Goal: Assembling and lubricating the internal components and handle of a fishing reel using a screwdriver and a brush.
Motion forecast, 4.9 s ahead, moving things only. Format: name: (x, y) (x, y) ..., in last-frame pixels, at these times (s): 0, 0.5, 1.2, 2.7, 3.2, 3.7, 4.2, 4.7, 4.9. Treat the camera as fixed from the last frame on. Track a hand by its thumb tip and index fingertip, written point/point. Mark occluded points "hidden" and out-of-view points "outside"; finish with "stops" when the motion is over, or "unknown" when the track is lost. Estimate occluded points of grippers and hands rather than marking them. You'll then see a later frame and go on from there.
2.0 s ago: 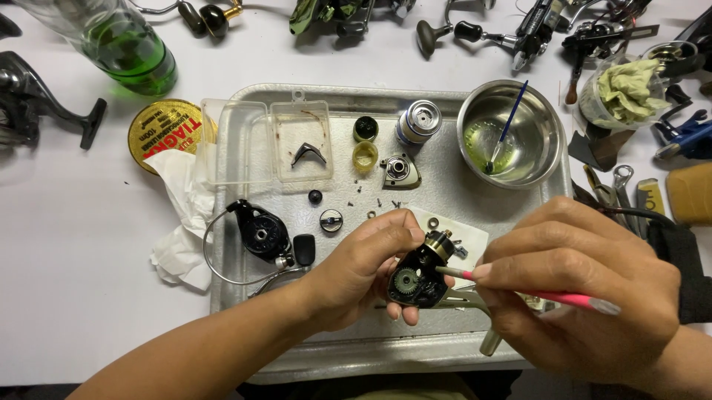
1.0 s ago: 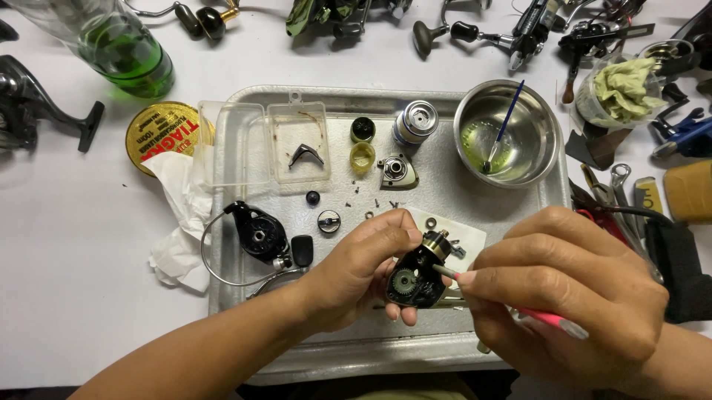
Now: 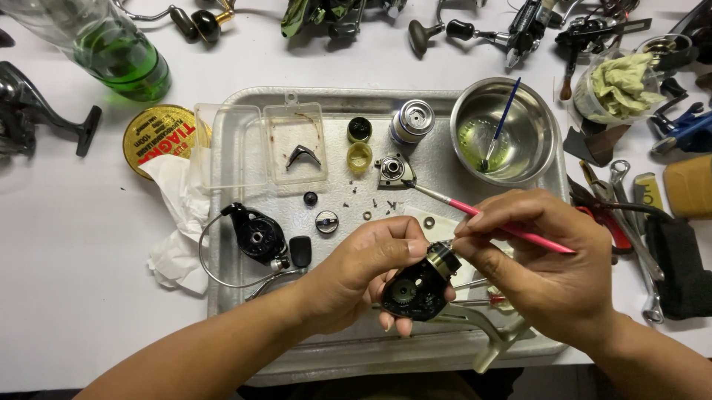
pink-handled brush: (492, 221) (488, 208) (541, 195) (523, 318) (517, 316) (517, 317) (498, 314) (549, 309) (571, 212)
left hand: (428, 247)/(414, 256) (426, 243)/(413, 256) (422, 238)/(413, 246) (419, 235)/(410, 250) (420, 235)/(409, 252) (421, 237)/(410, 250) (422, 239)/(410, 249) stops
right hand: (459, 248)/(474, 231) (458, 250)/(475, 223) (540, 225)/(536, 209) (495, 317)/(483, 294) (489, 312)/(475, 290) (487, 315)/(477, 291) (474, 315)/(464, 289) (527, 313)/(511, 289) (625, 232)/(581, 208)

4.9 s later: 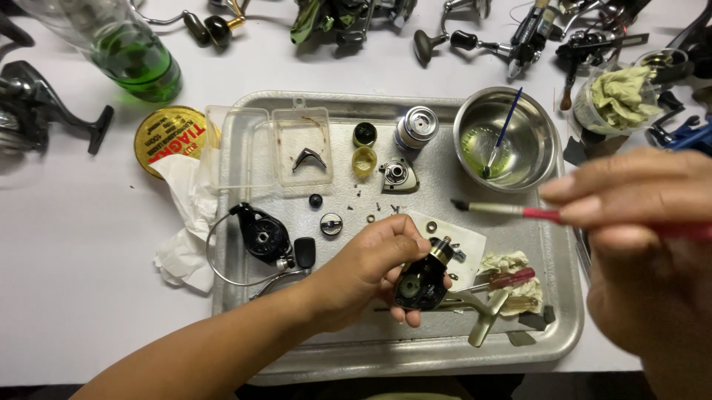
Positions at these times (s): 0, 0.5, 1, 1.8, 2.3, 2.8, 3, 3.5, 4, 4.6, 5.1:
black reel body with silver foot: (423, 283) (428, 290) (430, 288) (416, 260) (397, 231) (350, 252) (310, 304) (334, 315) (329, 310) (357, 295) (366, 288)
pink-handled brush: (573, 217) (317, 65) (328, 90) (326, 109) stops
thin metal reel shaft: hidden hidden hidden hidden (440, 258) (422, 266) (425, 265) (434, 265) (449, 261) (492, 259) (501, 260)
left hand: (430, 246)/(416, 251) (437, 259)/(425, 260) (440, 258)/(422, 259) (410, 227)/(409, 231) (378, 211)/(394, 198) (326, 230)/(341, 215) (289, 286)/(303, 263) (313, 317)/(317, 289) (304, 318)/(305, 283) (343, 296)/(341, 268) (349, 278)/(344, 247)
right hand: (625, 235)/(583, 212) (303, 77)/(289, 55) (321, 110)/(315, 91) (500, 52)/(519, 38) (521, 243)/(518, 227) (441, 253)/(448, 251) (439, 251)/(445, 244) (440, 246)/(450, 244) (457, 237)/(457, 236) (498, 225)/(499, 235) (493, 232)/(498, 241)

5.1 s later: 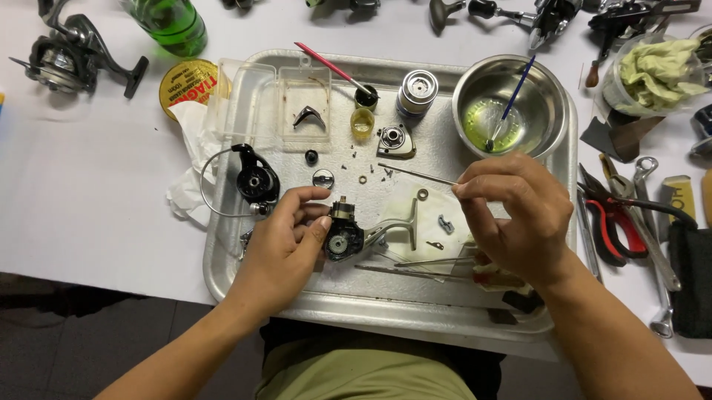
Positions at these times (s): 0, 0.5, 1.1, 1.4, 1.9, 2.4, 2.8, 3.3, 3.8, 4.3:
thin metal reel shaft: (421, 176) (411, 172) (453, 168) (475, 174) (480, 167) (487, 149) (477, 130) (443, 126) (430, 138) (433, 148)
left hand: (326, 222)/(329, 196) (342, 247)/(337, 210) (409, 264)/(403, 253) (411, 263)/(404, 255) (413, 253)/(403, 262) (400, 191)/(406, 200) (433, 194)/(436, 180) (411, 150)/(419, 139) (402, 159)/(406, 143) (409, 170)/(406, 157)
right hand: (462, 185)/(465, 194) (459, 189)/(460, 196) (484, 188)/(489, 195) (485, 189)/(492, 193) (484, 183)/(491, 186) (491, 172)/(503, 180) (494, 170)/(512, 174) (488, 181)/(504, 163) (500, 239)/(498, 238) (493, 234)/(489, 224)

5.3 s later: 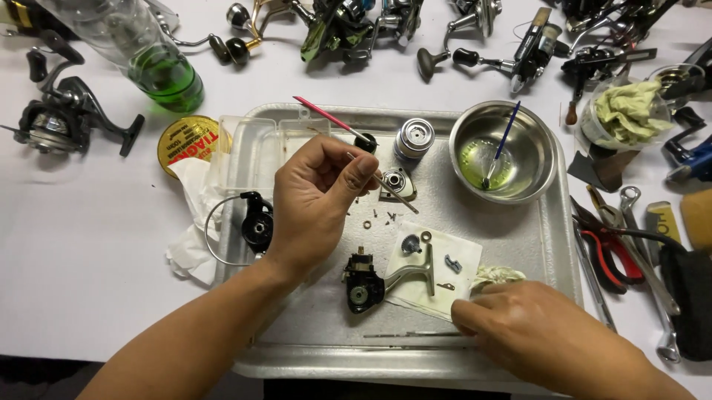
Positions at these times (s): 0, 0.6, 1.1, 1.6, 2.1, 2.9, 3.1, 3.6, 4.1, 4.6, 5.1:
pink-handled brush: (332, 118) (332, 118) (332, 118) (332, 118) (332, 118) (328, 118) (328, 114) (340, 68) (566, 152) (558, 220) (542, 252)
thin metal reel shaft: (385, 186) (362, 166) (355, 168) (373, 188) (360, 187) (310, 180) (311, 179) (333, 187) (378, 203) (397, 214) (403, 232)
screwdriver with pink-red handle: (451, 333) (437, 348) (463, 341) stops
crumpled pale green rag: (497, 280) (497, 280) (503, 299) (499, 286) (496, 298) (495, 287) stops
left hand: (372, 164)/(367, 166) (336, 138)/(335, 149) (337, 142)/(341, 143) (352, 149)/(365, 142) (343, 143)/(360, 135) (270, 131)/(302, 121) (277, 129)/(309, 118) (309, 133)/(335, 121) (369, 164)/(378, 156) (389, 179)/(385, 180) (402, 195)/(383, 203)
right hand: (484, 327)/(484, 335) (454, 351)/(471, 347) (494, 320)/(498, 289) (508, 290)/(503, 281) (490, 288)/(493, 281) (343, 111)/(337, 105) (339, 119)/(323, 102) (343, 86)/(320, 50) (547, 163)/(554, 148) (562, 219)/(567, 213) (552, 253)/(557, 243)

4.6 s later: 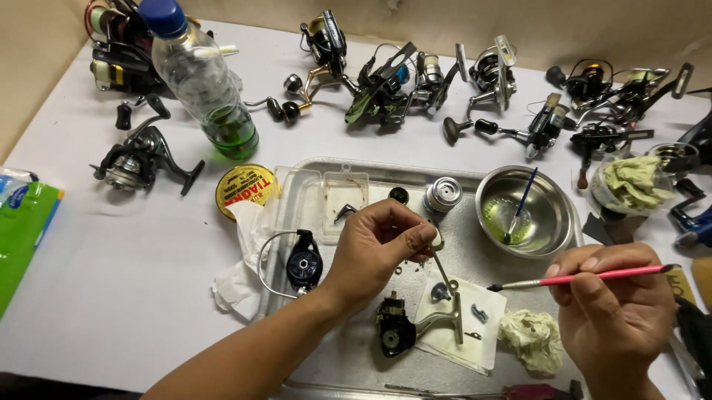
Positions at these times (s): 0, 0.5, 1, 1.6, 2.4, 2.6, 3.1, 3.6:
pink-handled brush: (581, 278) (573, 306) (547, 307) (532, 313) (548, 328) (557, 307) (542, 312) (550, 307)
thin metal reel shaft: (438, 264) (444, 281) (448, 289) (446, 294) (451, 293) stops
left hand: (432, 233)/(427, 233) (443, 247)/(425, 254) (441, 246)/(430, 254) (441, 246)/(431, 254) (442, 246)/(437, 251) stops
right hand: (588, 277)/(591, 272) (582, 308)/(585, 299) (544, 321)/(558, 308) (526, 323)/(543, 316) (540, 331)/(545, 323) (559, 309)/(571, 304) (548, 311)/(557, 303) (543, 311)/(558, 305)

